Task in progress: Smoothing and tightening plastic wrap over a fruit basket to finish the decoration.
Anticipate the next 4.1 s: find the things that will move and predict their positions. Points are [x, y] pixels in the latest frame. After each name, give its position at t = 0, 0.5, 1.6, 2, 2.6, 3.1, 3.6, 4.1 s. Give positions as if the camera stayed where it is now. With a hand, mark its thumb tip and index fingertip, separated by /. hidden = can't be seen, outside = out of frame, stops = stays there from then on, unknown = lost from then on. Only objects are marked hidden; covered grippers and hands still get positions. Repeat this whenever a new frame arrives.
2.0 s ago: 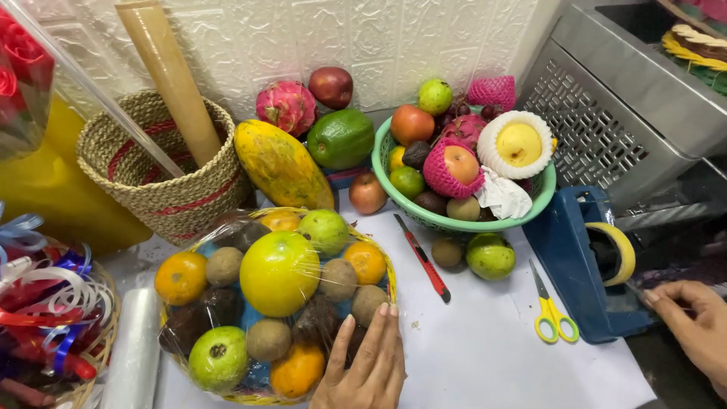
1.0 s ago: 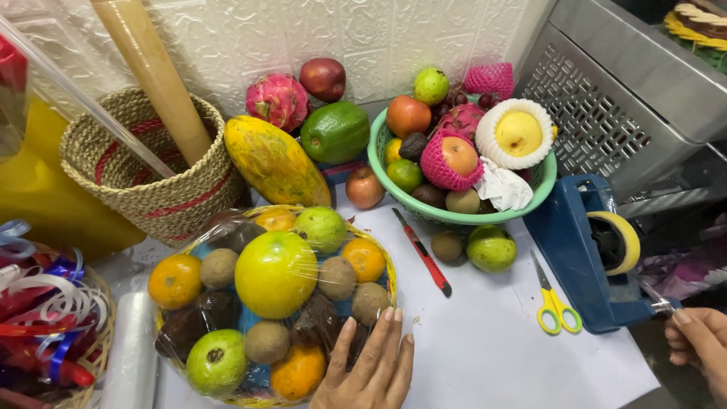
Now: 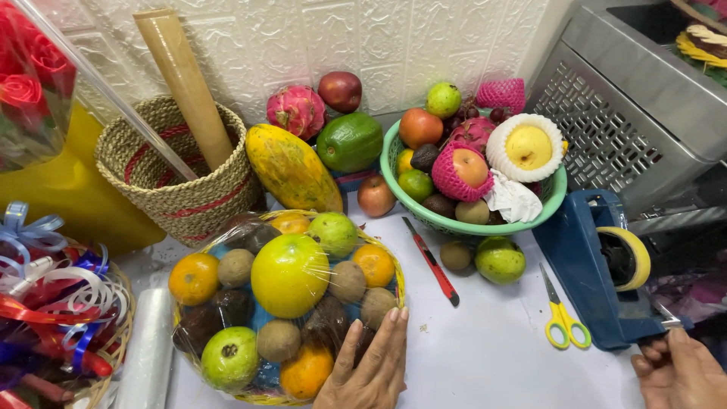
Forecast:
strip of clear tape: [667, 317] [631, 353] [431, 315] [410, 311] hidden hidden hidden hidden
right hand: [674, 326]/[665, 346] [657, 351]/[626, 360] [430, 304]/[411, 256] [416, 310]/[396, 265] [403, 307]/[390, 251] [400, 305]/[392, 245] [397, 306]/[390, 257] [396, 304]/[391, 256]

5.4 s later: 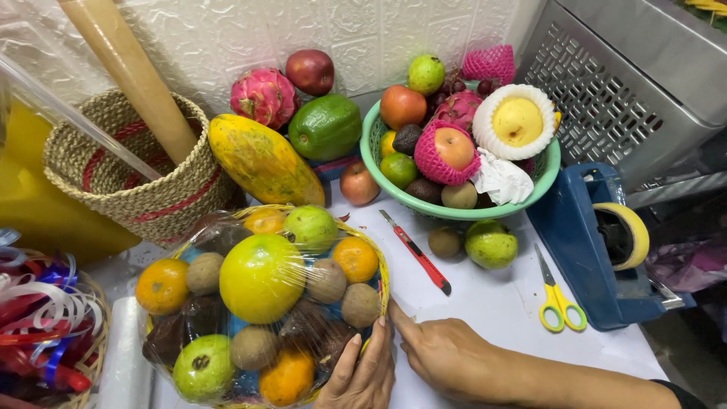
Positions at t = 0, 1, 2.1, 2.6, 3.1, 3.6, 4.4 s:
left hand: [395, 372]/[389, 333] [397, 368]/[387, 336] [393, 369]/[388, 336] [393, 368]/[392, 327] [401, 379]/[398, 347] [363, 358]/[365, 343] [372, 377]/[381, 347]
right hand: [405, 347]/[384, 294] [405, 337]/[389, 275] [405, 340]/[381, 273] [404, 342]/[381, 281] [403, 342]/[379, 281] [411, 327]/[386, 281] [669, 289]/[667, 279]

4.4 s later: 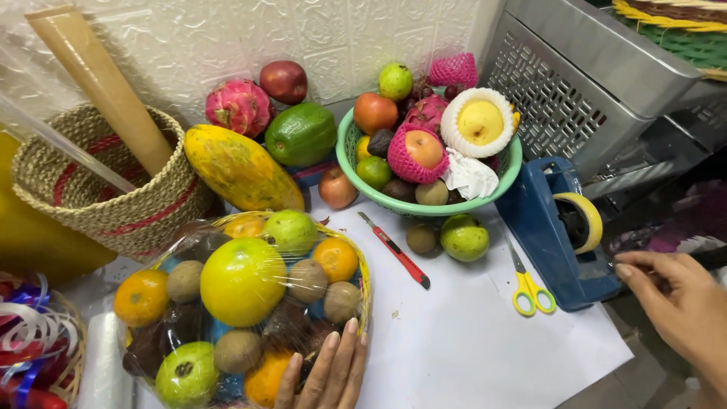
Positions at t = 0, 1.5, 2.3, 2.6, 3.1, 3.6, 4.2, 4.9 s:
strip of clear tape: [610, 260] [622, 275] [617, 306] [466, 310] [388, 305] [387, 310] [381, 303] [371, 306]
right hand: [625, 267]/[623, 259] [631, 284]/[622, 295] [618, 309]/[615, 310] [474, 313]/[465, 308] [398, 308]/[382, 299] [394, 307]/[385, 311] [394, 310]/[376, 295] [379, 322]/[369, 287]

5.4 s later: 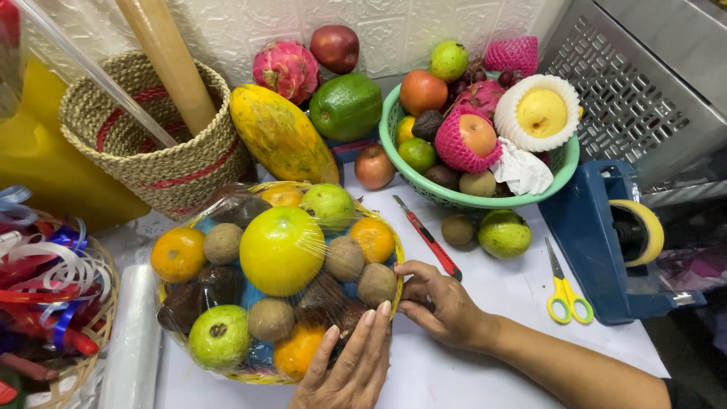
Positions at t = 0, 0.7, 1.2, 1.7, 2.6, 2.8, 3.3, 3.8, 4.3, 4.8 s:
right hand: [402, 305]/[398, 270] [401, 301]/[404, 254] [393, 296]/[402, 240] [394, 294]/[400, 241] [395, 299]/[399, 235] [409, 290]/[411, 271] [399, 298]/[404, 294] [400, 296]/[408, 299] [398, 293]/[406, 292] [399, 291]/[406, 292]

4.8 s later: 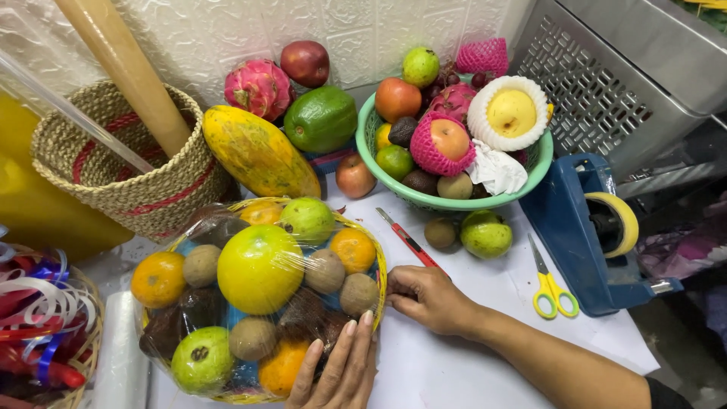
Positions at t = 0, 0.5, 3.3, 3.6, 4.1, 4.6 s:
left hand: [369, 363]/[374, 324] [368, 365]/[374, 327] outside [67, 352]/[121, 304] [83, 332]/[141, 286] [92, 369]/[150, 301]
right hand: [386, 298]/[394, 298] [383, 301]/[393, 296] [397, 282]/[389, 268] [408, 251]/[379, 229] [392, 232]/[334, 223] [392, 207]/[334, 213]

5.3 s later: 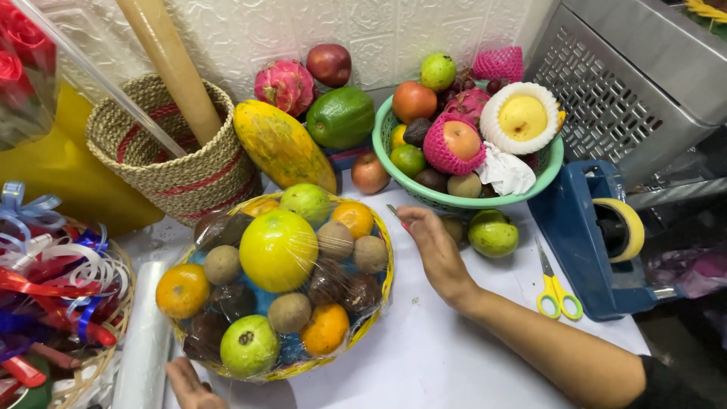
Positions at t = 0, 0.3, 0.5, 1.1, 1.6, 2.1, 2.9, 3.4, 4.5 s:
left hand: [185, 376]/[164, 372] [375, 405]/[359, 369] [381, 339]/[387, 327] [365, 345]/[375, 337] [364, 336]/[369, 341] [378, 338]/[380, 338] [400, 339]/[403, 299] [386, 358]/[394, 309] [387, 363]/[390, 317]
right hand: [417, 222]/[400, 212] [385, 322]/[398, 303] [387, 319]/[397, 304] [394, 306]/[392, 309] [398, 307]/[396, 311] [391, 310]/[389, 311] [397, 310]/[393, 307] [391, 335]/[391, 327] [696, 274]/[683, 265]

